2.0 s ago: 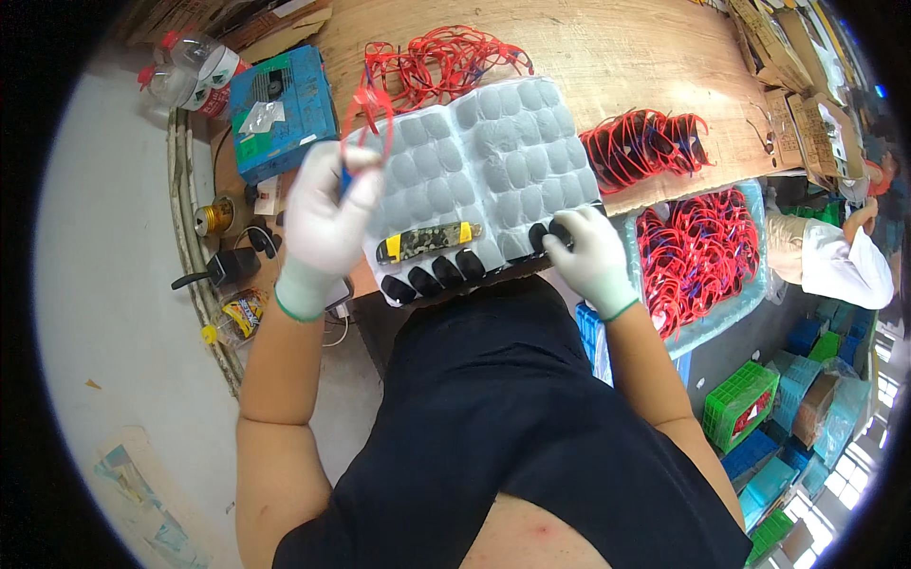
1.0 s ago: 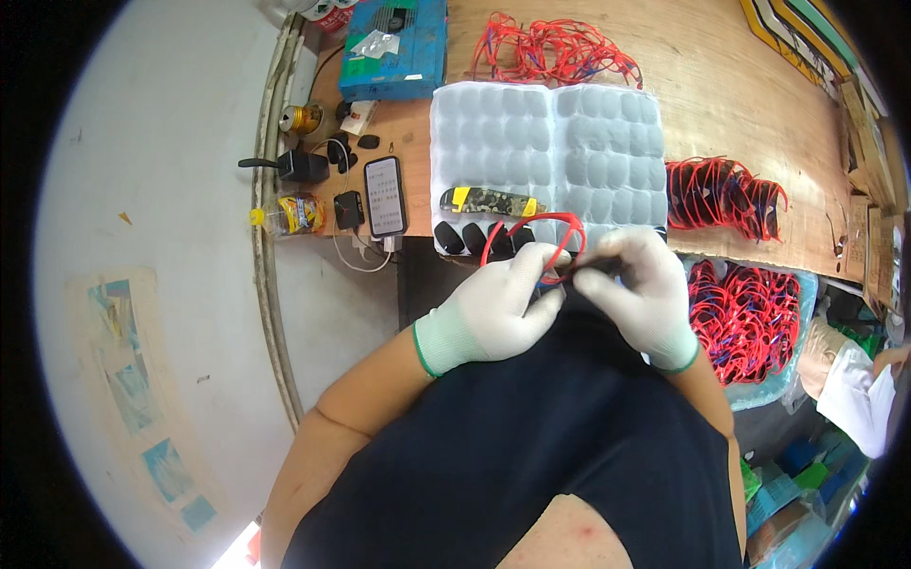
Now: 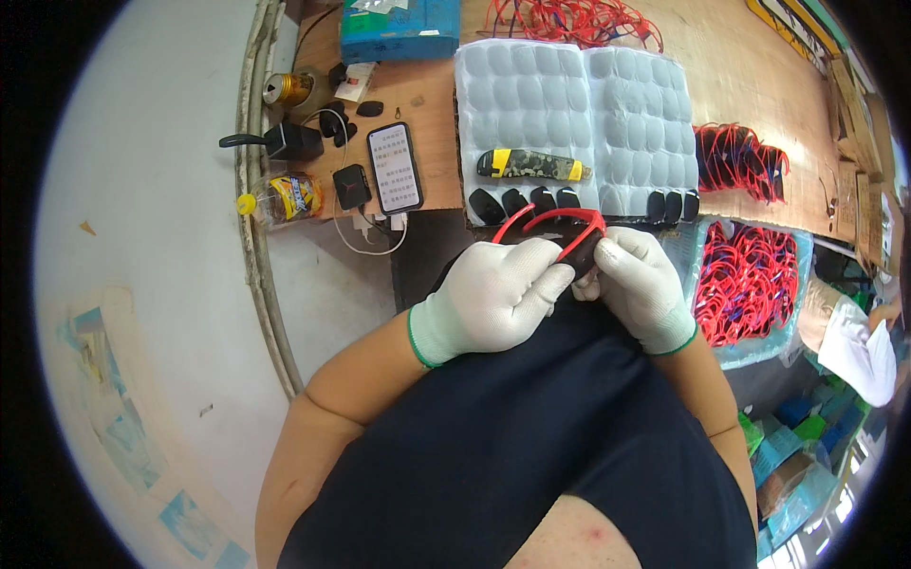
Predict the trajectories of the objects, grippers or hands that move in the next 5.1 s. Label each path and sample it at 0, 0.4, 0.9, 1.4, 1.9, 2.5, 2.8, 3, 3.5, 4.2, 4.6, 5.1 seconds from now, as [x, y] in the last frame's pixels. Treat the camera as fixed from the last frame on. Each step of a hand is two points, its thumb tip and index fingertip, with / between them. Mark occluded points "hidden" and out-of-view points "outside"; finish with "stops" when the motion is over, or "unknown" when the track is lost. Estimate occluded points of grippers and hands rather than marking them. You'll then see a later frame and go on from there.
red and blue glasses frame: [558, 239] [560, 237] [609, 299] [691, 211] [639, 213] [599, 225] [610, 234] [618, 225] [667, 231] [639, 210] [664, 227] [767, 201]
dark sunglass lens: [581, 253] [577, 248] [620, 318] [684, 256] hidden hidden hidden hidden hidden hidden hidden hidden
dark sunglass lens: [487, 206] [487, 206] [487, 206] [464, 212] [609, 216] [589, 227] [596, 245] [611, 236] [653, 229] [629, 221] [657, 243] hidden
left hand: [568, 273]/[560, 275] [564, 273]/[573, 241] [588, 323]/[608, 299] [464, 201]/[451, 211] [603, 213]/[599, 205] [575, 215]/[581, 219] [582, 215]/[591, 221] [606, 227]/[610, 221] [653, 254]/[638, 265] [620, 221]/[620, 229] [631, 166]/[627, 169] [568, 4]/outside
right hand: [605, 243]/[582, 262] [587, 262]/[573, 272] [626, 334]/[631, 299] [672, 281]/[675, 196] [632, 257]/[628, 227] [611, 267]/[595, 256] [608, 275]/[607, 256] [616, 265]/[618, 244] [661, 272]/[663, 248] [629, 238]/[637, 228] [661, 257]/[669, 256] [769, 205]/[770, 206]

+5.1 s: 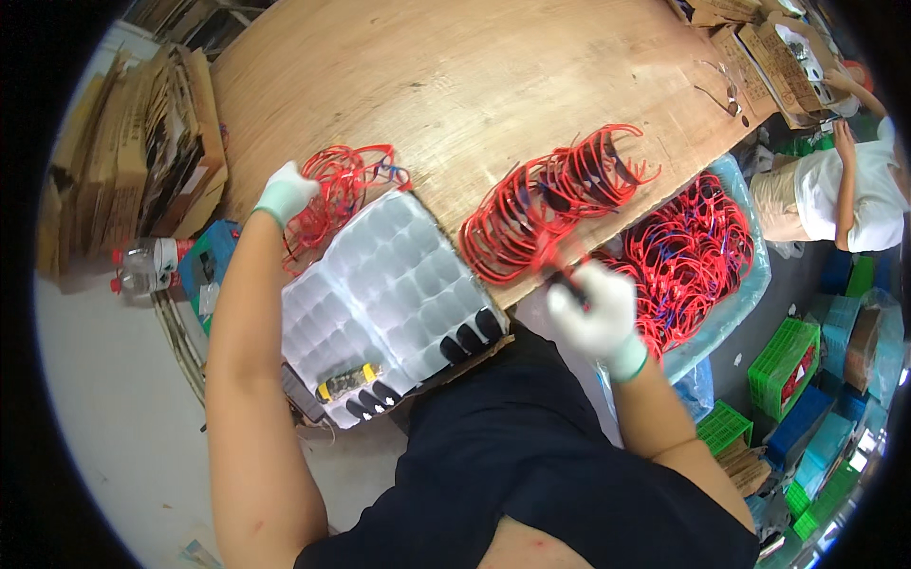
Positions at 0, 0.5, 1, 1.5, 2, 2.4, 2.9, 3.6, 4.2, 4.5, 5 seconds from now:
red and blue glasses frame: [558, 273] [602, 157] [609, 153] [621, 158] [621, 158] [621, 158] [621, 158] hidden hidden hidden hidden
red and blue glasses frame: [310, 192] [264, 219] [337, 363] [297, 403] [318, 425] [348, 430] [337, 458] [355, 470] [355, 480] [363, 466] [396, 459]
dark sunglass lens: [488, 326] [488, 326] [488, 326] [488, 326] [528, 300] [347, 468] [319, 494] [330, 502] [333, 513] [341, 497] [349, 493]
left hand: [311, 186]/[295, 179] [263, 231]/[262, 223] [355, 387]/[350, 371] [317, 420]/[310, 409] [334, 447]/[330, 437] [361, 453]/[359, 437] [350, 483]/[358, 474] [351, 480]/[363, 481] [369, 506]/[358, 495] [373, 494]/[368, 469] [410, 500]/[394, 482]
right hand: [558, 281]/[564, 278] [605, 160]/[604, 159] [604, 146]/[611, 147] [585, 206]/[592, 201] [525, 284]/[532, 278] [381, 447]/[372, 420] [346, 459]/[351, 462] [360, 484]/[365, 485] [368, 495]/[378, 498] [376, 479]/[385, 484] [409, 493]/[421, 483]

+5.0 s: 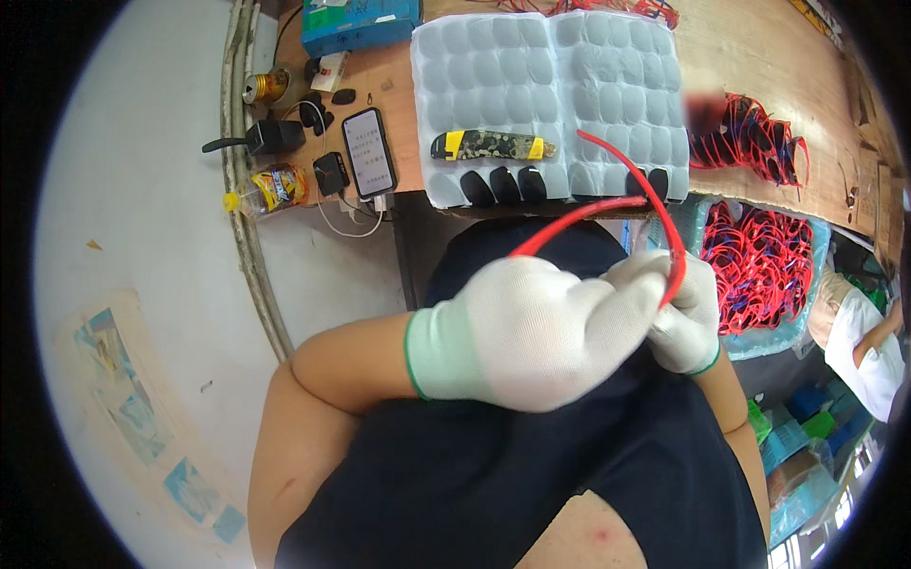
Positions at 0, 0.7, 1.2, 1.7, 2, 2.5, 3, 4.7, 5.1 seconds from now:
red and blue glasses frame: [641, 242] [552, 218] [626, 204] [574, 224] [587, 210] [577, 207] [563, 173] [800, 158] [800, 148]
dark sunglass lens: [475, 188] [474, 189] [510, 204] [563, 213] [583, 205] [562, 218] [553, 166] hidden hidden
left hand: [602, 319]/[639, 272] [485, 204]/[460, 177] [511, 212]/[502, 196] [538, 203]/[565, 202] [560, 197]/[575, 203] [537, 184]/[559, 196] [549, 199]/[558, 182] [614, 213]/[616, 211] [622, 209]/[625, 209]
right hand: [626, 303]/[619, 301] [609, 280]/[591, 263] [619, 268]/[615, 214] [589, 267]/[557, 261] [603, 256]/[587, 243] [572, 257]/[570, 231] [564, 216]/[568, 196] [782, 141]/[788, 148] [786, 154]/[785, 145]

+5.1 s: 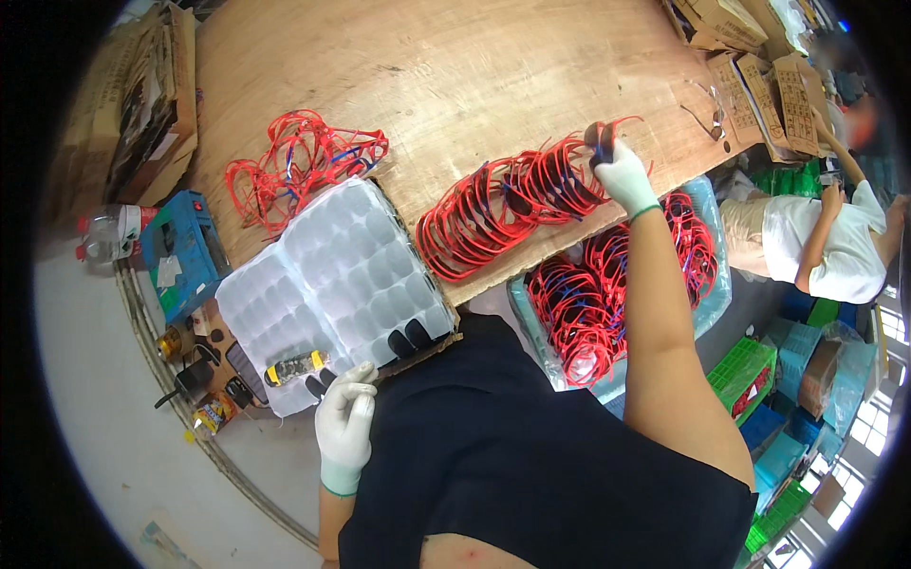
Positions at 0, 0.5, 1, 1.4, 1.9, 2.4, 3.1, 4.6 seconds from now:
red and blue glasses frame: [605, 145] [586, 166] [570, 168] [540, 154] [553, 154] [559, 153] [542, 169] hidden
red and blue glasses frame: hidden hidden hidden hidden hidden [276, 190] [196, 199] [318, 427]
dark sunglass lens: [419, 334] [419, 334] [419, 334] [419, 334] [419, 334] [419, 334] [417, 333] [330, 458]
nested stack of red sunglasses: [510, 203] [510, 203] [499, 205] [489, 195] [492, 200] [499, 202] [490, 210] [490, 210]
left hand: [365, 398]/[372, 393] [428, 375]/[429, 358] [514, 281]/[514, 235] [508, 274]/[505, 237] [430, 293]/[423, 258] [283, 188]/[278, 207] [181, 200]/[172, 178] [326, 456]/[332, 437]
right hand: [597, 160]/[595, 146] [578, 149]/[567, 163] [563, 148]/[556, 166] [527, 148]/[525, 141] [551, 145]/[552, 142] [565, 151]/[563, 154] [426, 340]/[425, 318] [345, 458]/[326, 432]

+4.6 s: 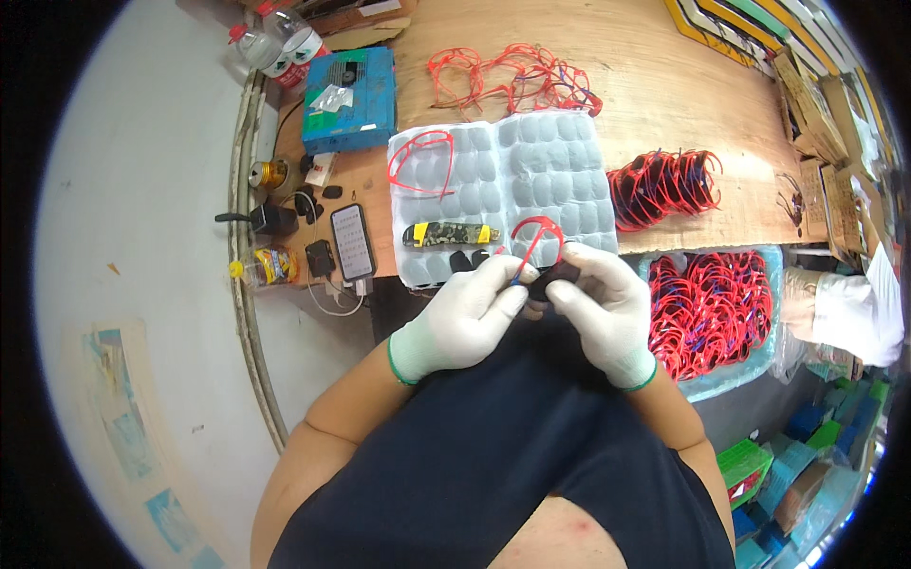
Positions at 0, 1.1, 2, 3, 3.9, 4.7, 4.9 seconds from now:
red and blue glasses frame: [532, 256] [505, 272] [511, 305] [558, 298] [471, 292] stops
dark sunglass lens: [558, 277] [527, 281] [531, 331] [560, 334] hidden hidden hidden
dark sunglass lens: [460, 263] [460, 263] [460, 263] [460, 266] [438, 292] [450, 300] [447, 287]
left hand: [521, 294]/[532, 278] [492, 302]/[502, 298] [490, 353]/[504, 315] [469, 276]/[445, 262] [431, 281]/[456, 286] [446, 292]/[458, 305] [448, 303]/[456, 305]
right hand: [555, 294]/[560, 252] [526, 263]/[511, 282] [509, 332]/[508, 346] [564, 351]/[546, 287] [468, 323]/[451, 322] [465, 328]/[470, 316] [464, 313]/[465, 310]

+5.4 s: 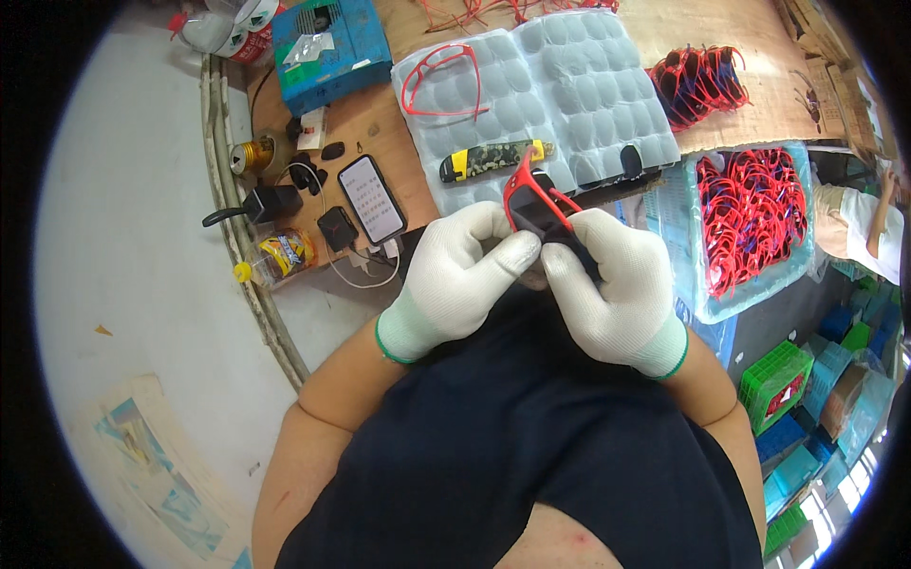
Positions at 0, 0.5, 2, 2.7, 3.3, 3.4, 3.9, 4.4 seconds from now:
red and blue glasses frame: [547, 213] [577, 203] [748, 74] hidden hidden hidden hidden hidden
red and blue glasses frame: [443, 83] [443, 83] [480, 189] [515, 220] [601, 192] [621, 200] [607, 214] [554, 237]
dark sunglass lens: [631, 161] [631, 161] [631, 156] [593, 227] [642, 194] [661, 207] [644, 234] [574, 257]
left hand: [531, 237]/[534, 245] [544, 220]/[555, 215] [485, 220]/[469, 185] [528, 254]/[530, 238] [618, 231]/[620, 222] [630, 242]/[635, 231] [615, 270]/[617, 250] [544, 281]/[549, 266]
right hand: [551, 253]/[554, 240] [573, 246]/[591, 245] [627, 159]/[635, 152] [597, 219]/[604, 173] [644, 192]/[626, 177] [657, 207]/[634, 209] [648, 220]/[625, 233] [590, 246]/[577, 262]

